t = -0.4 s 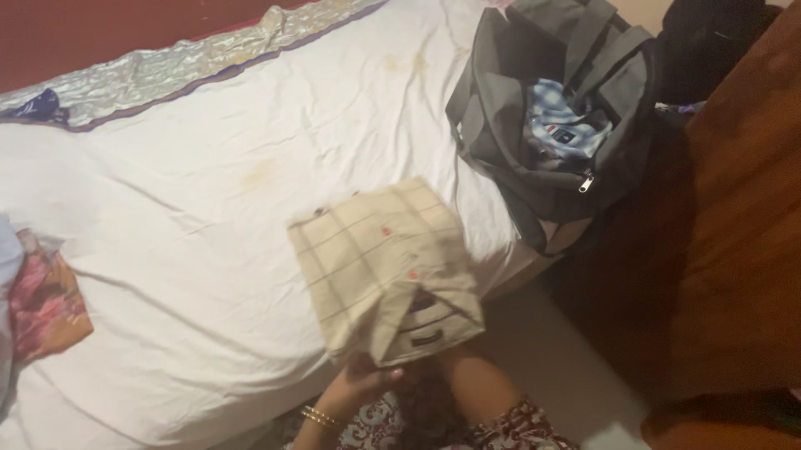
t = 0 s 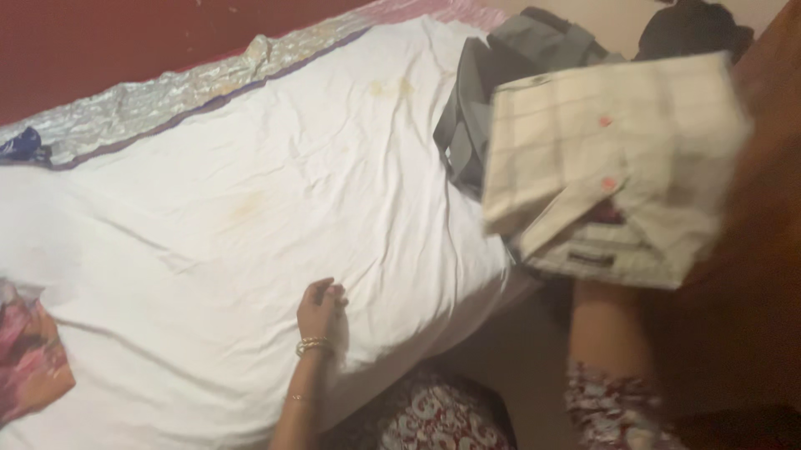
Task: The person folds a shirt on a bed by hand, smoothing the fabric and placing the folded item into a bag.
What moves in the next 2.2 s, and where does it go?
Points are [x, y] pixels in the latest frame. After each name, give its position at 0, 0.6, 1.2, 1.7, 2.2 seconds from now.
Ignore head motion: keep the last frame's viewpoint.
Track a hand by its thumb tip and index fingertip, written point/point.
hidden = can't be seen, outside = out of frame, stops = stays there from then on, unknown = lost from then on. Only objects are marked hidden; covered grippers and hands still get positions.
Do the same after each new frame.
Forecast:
folded beige checked shirt: [611, 169] [529, 122] [542, 133] [526, 138] hidden
left hand: [338, 285]/[339, 276] [341, 297]/[343, 294] [338, 297]/[340, 294] [336, 303]/[334, 296] [250, 325]/[240, 311]
right hand: [513, 190]/[496, 189] [547, 128]/[538, 134] [605, 135]/[600, 142] [490, 161]/[497, 151] [352, 289]/[352, 262]

